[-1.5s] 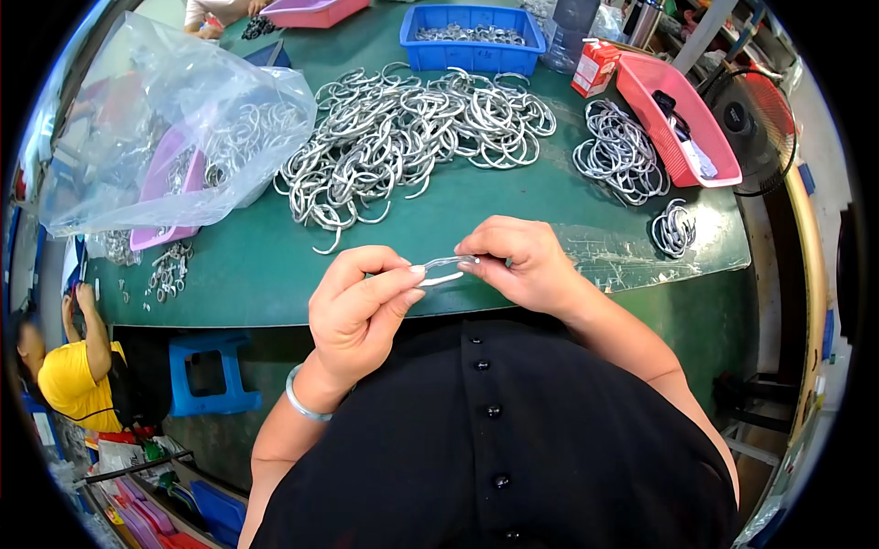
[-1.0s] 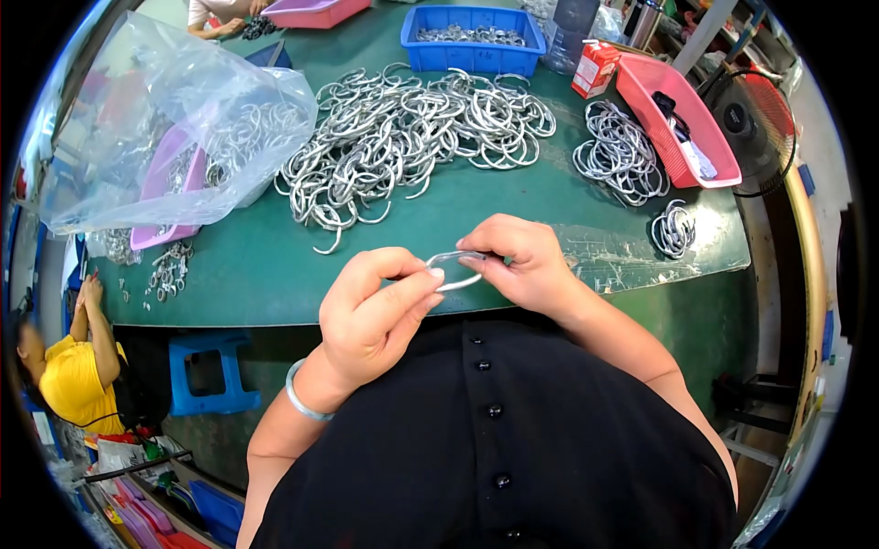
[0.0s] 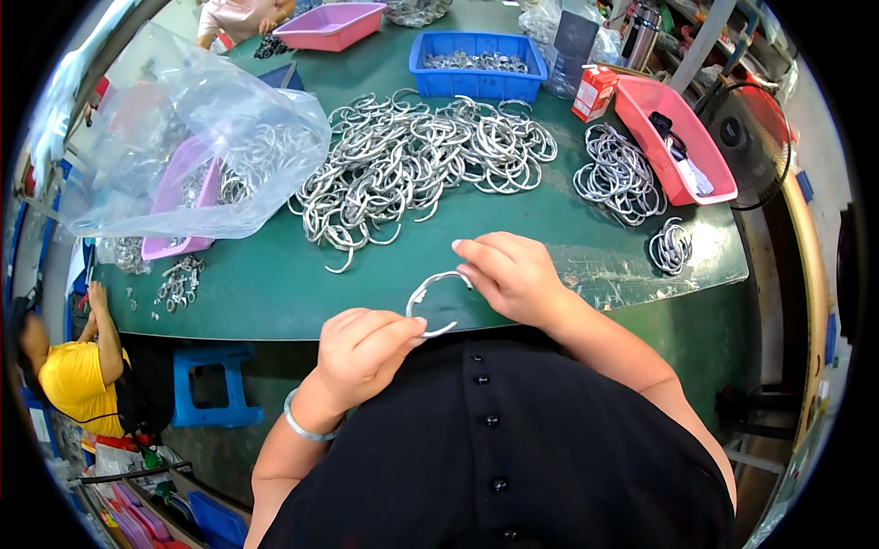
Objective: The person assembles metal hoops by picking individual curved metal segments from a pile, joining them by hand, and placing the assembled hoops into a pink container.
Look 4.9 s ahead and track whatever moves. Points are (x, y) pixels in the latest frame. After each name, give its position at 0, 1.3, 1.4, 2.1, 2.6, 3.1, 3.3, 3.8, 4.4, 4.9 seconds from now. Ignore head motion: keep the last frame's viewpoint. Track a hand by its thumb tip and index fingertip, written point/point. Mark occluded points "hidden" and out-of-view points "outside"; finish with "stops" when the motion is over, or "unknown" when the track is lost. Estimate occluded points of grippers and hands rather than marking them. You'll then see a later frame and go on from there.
left hand: (415, 336)/(416, 324) (183, 240)/(180, 216) (199, 258)/(195, 235) (375, 278)/(371, 254) (368, 275)/(354, 245) stops
right hand: (469, 269)/(464, 252) (400, 240)/(400, 230) (399, 237)/(398, 228) (393, 232)/(391, 225) (407, 235)/(397, 221) (392, 222)/(389, 220) (399, 220)/(394, 218) (393, 222)/(390, 220) (400, 225)/(396, 224) (405, 225)/(401, 222)

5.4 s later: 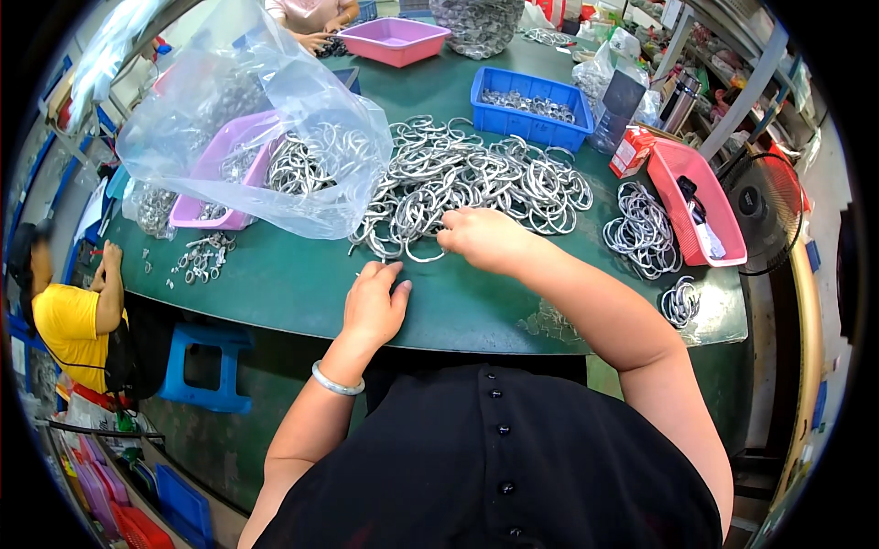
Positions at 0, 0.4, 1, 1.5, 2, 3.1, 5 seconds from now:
silver open metal hoop: (426, 243) (424, 242) (437, 258) (455, 275) (471, 280) (474, 285) hidden
left hand: (404, 282)/(399, 265) (403, 283)/(397, 264) (409, 280)/(414, 274) (418, 279)/(434, 273) (436, 288)/(450, 275) (440, 284)/(452, 271) (439, 307)/(443, 295)
right hand: (458, 247)/(454, 246) (454, 248)/(453, 245) (473, 267)/(472, 264) (494, 280)/(483, 268) (504, 285)/(495, 264) (508, 290)/(499, 273) (559, 186)/(556, 182)

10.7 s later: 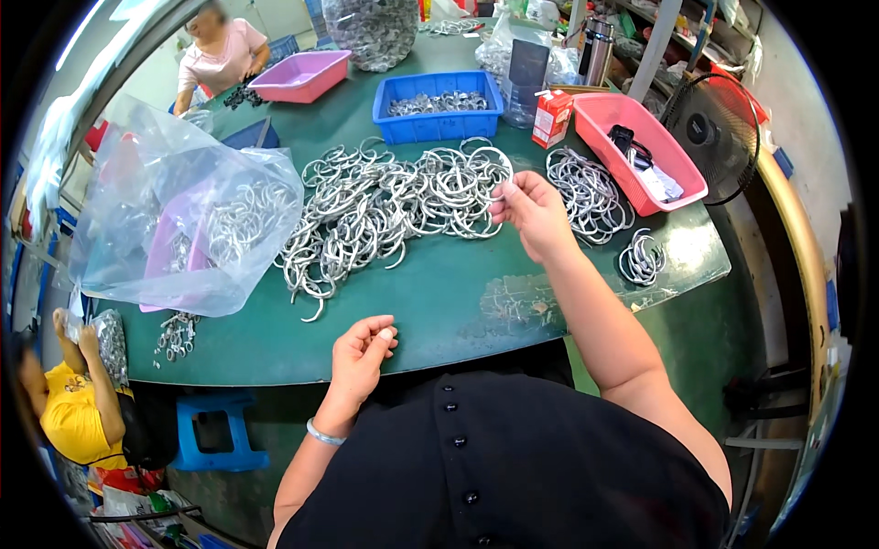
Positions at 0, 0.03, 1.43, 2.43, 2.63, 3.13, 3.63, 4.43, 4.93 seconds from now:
silver open metal hoop: (492, 173) (489, 177) (411, 300) (411, 301) (404, 301) (385, 291) (344, 316) (367, 350) (418, 327)
left hand: (388, 331)/(392, 317) (389, 331)/(394, 317) (375, 311)/(385, 308) (376, 312)/(387, 301) (372, 309)/(381, 298) (352, 305)/(360, 291) (359, 304)/(368, 290) (375, 318)/(381, 299) (387, 312)/(391, 296)
right hand: (504, 185)/(502, 189) (501, 190)/(499, 194) (446, 288)/(432, 293) (448, 286)/(438, 292) (484, 252)/(468, 270) (770, 359)/(665, 473) (761, 455)/(672, 516) (689, 496)/(624, 499) (446, 349)/(452, 320)

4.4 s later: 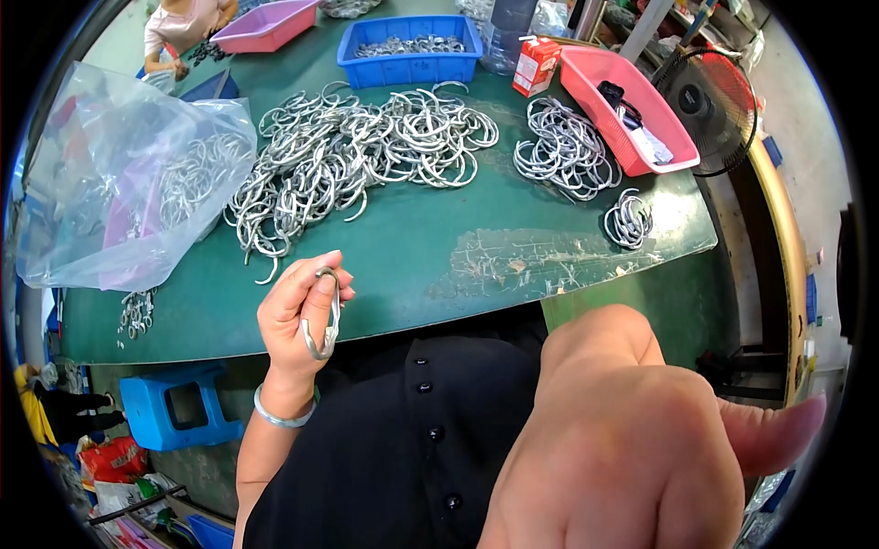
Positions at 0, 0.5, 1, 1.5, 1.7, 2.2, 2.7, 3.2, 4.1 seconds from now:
silver open metal hoop: (321, 316) (379, 287) (399, 267) (379, 272) (384, 272) (401, 278) (386, 270) (385, 274) hidden
left hand: (330, 278)/(337, 255) (345, 271)/(350, 252) (360, 266)/(363, 247) (361, 269)/(370, 255) (357, 272)/(362, 255) (367, 300)/(365, 278) (342, 264)/(351, 258) (342, 269)/(352, 263) (89, 215)/(76, 197)
right hand: (713, 532)/(638, 533) (411, 316)/(418, 281) (435, 275)/(432, 266) (407, 298)/(408, 283) (423, 286)/(426, 275) (436, 271)/(430, 261) (427, 273)/(419, 284) (422, 274)/(415, 288) (453, 221)/(449, 220)

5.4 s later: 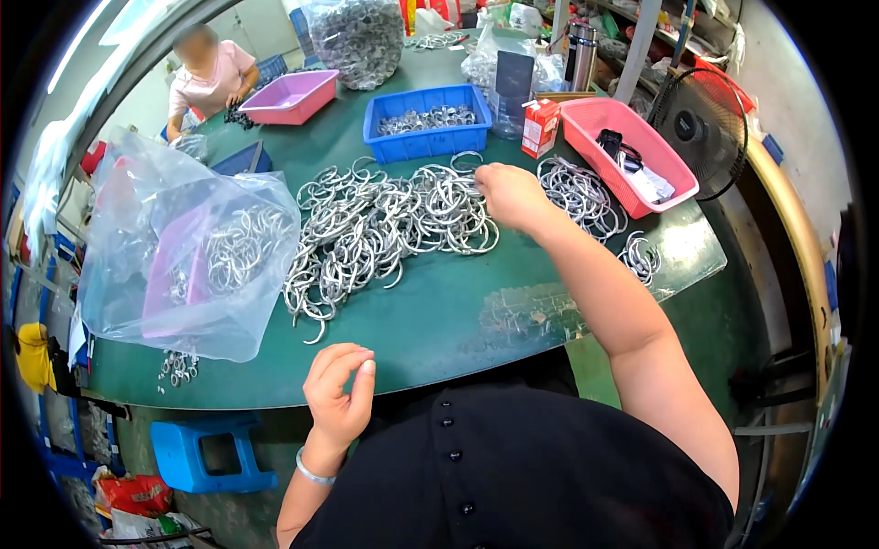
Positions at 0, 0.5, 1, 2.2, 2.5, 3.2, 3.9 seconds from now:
silver open metal hoop: (468, 183) (461, 178) (462, 169) (412, 301) (410, 312) (412, 316) (415, 318)
left hand: (366, 364)/(367, 358) (375, 367)/(377, 364) (382, 369)/(383, 365) (390, 332)/(398, 313) (378, 329)/(396, 323) (377, 328)/(397, 326) (377, 331)/(395, 319)
right hand: (488, 187)/(483, 184) (473, 184)/(480, 184) (484, 176)/(482, 173) (446, 282)/(433, 303) (451, 298)/(430, 316) (447, 315)/(434, 324) (445, 321)/(437, 332)

